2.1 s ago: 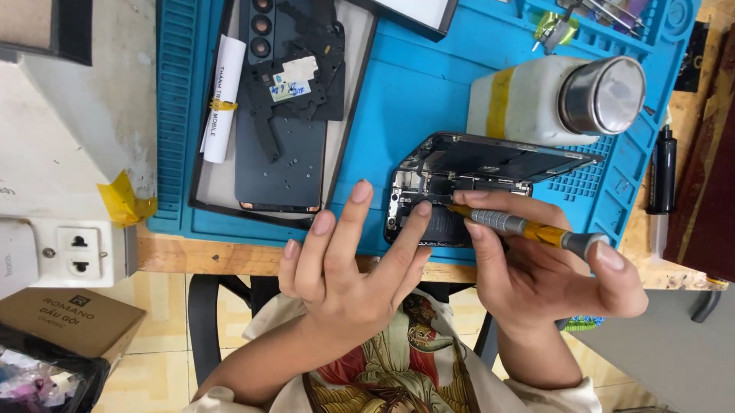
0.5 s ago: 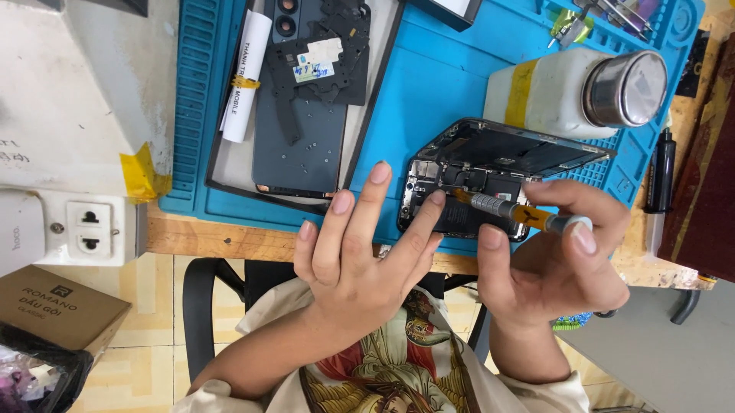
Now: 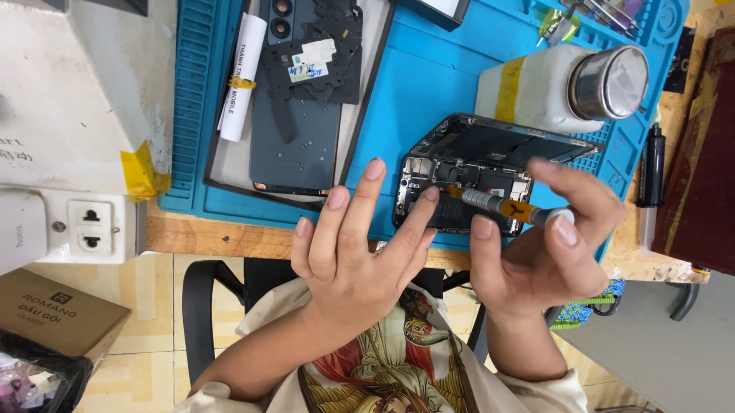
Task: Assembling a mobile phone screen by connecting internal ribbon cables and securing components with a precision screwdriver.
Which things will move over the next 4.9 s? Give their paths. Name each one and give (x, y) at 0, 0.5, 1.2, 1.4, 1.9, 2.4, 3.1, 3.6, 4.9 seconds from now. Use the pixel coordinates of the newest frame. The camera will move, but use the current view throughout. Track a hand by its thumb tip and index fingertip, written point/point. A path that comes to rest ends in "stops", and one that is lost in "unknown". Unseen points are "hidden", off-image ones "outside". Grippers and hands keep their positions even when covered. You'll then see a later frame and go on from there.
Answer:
silver and yellow precision screwdriver: (503, 206) (538, 213) outside outside outside outside outside outside (541, 200)
left hand: (440, 231)/(435, 188) (464, 248)/(458, 197) (544, 345)/(567, 349) (604, 357)/(613, 352) (670, 372)/(671, 336) (671, 401)/(686, 401) (666, 404)/(674, 400) (655, 389)/(668, 390) (452, 244)/(450, 200)
right hand: (493, 215)/(559, 226) (497, 222)/(582, 227) (715, 231)/outside (687, 219)/outside (703, 325)/outside (666, 369)/outside (658, 368)/outside (656, 357)/outside (498, 203)/(605, 210)

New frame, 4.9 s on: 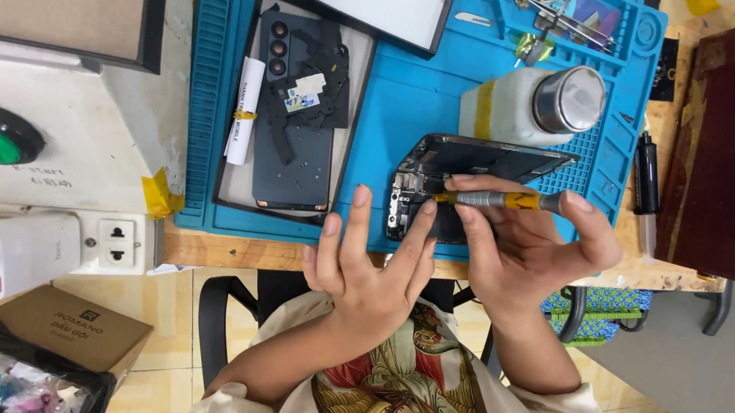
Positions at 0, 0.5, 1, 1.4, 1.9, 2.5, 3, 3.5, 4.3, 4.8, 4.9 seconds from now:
silver and yellow precision screwdriver: (501, 200) (481, 185) (471, 185) (447, 191) (446, 189) (472, 190) (680, 252) (725, 205) (734, 335) outside (731, 354)
left hand: (435, 246)/(433, 206) (426, 235)/(425, 193) (422, 234)/(424, 192) (422, 226)/(424, 190) (416, 224)/(420, 189) (439, 240)/(435, 200) (458, 269)/(451, 241) (553, 384)/(558, 361) (619, 370)/(627, 355) (609, 358)/(612, 343) (605, 353)/(610, 339)
right hand: (469, 205)/(548, 204) (456, 186)/(522, 185) (450, 188)/(507, 188) (450, 211)/(484, 204) (451, 197)/(477, 193) (447, 193)/(500, 191) (602, 244)/outside (658, 208)/outside (665, 355)/outside (634, 333)/outside (624, 326)/outside

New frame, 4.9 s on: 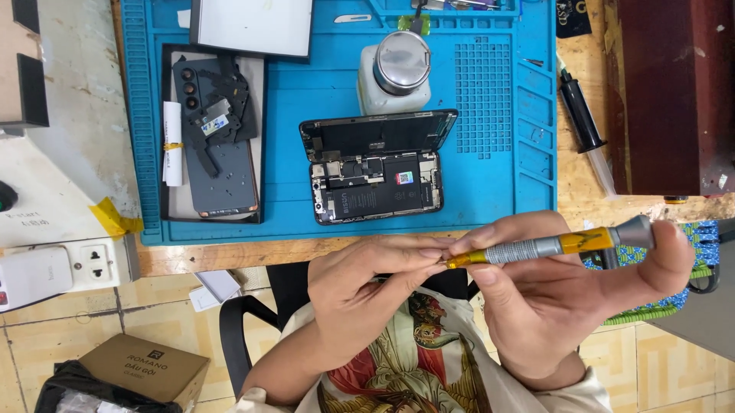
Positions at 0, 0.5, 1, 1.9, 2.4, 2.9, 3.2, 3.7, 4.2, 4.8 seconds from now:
silver and yellow precision screwdriver: (551, 247) (525, 246) (490, 227) (451, 197) (306, 177) (300, 170) (301, 172) (319, 176) (306, 176) (290, 177)
opened black smartphone with hinged screen: (377, 168) (377, 168) (377, 168) (377, 168) (384, 172) (389, 170) (391, 166) (393, 164) stops
left hand: (443, 270)/(435, 254) (420, 271)/(415, 250) (388, 262)/(381, 246) (241, 165)/(230, 124) (254, 156)/(240, 150) (247, 166)/(233, 159) (245, 164)/(229, 165) (243, 169)/(225, 172) (241, 167)/(223, 173) (242, 163)/(232, 165)
right hand: (489, 249)/(652, 235) (461, 241)/(591, 225) (438, 239)/(554, 200) (426, 203)/(497, 193) (324, 175)/(282, 166) (318, 173)/(276, 158) (317, 176)/(281, 166) (326, 177)/(315, 168) (319, 176)/(292, 167) (308, 181)/(274, 172)

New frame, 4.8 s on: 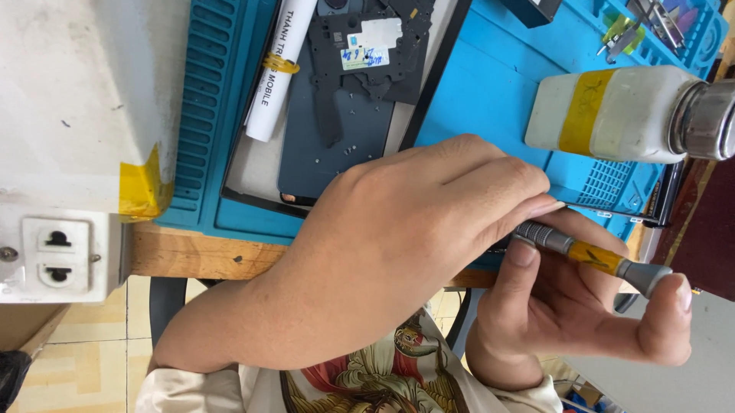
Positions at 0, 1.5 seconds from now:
silver and yellow precision screwdriver: (570, 247) (545, 250)
opened black smartphone with hinged screen: (563, 206) (519, 245)
left hand: (538, 214)/(515, 208) (511, 230)/(471, 227)
right hand: (543, 238)/(649, 275) (531, 251)/(614, 284)

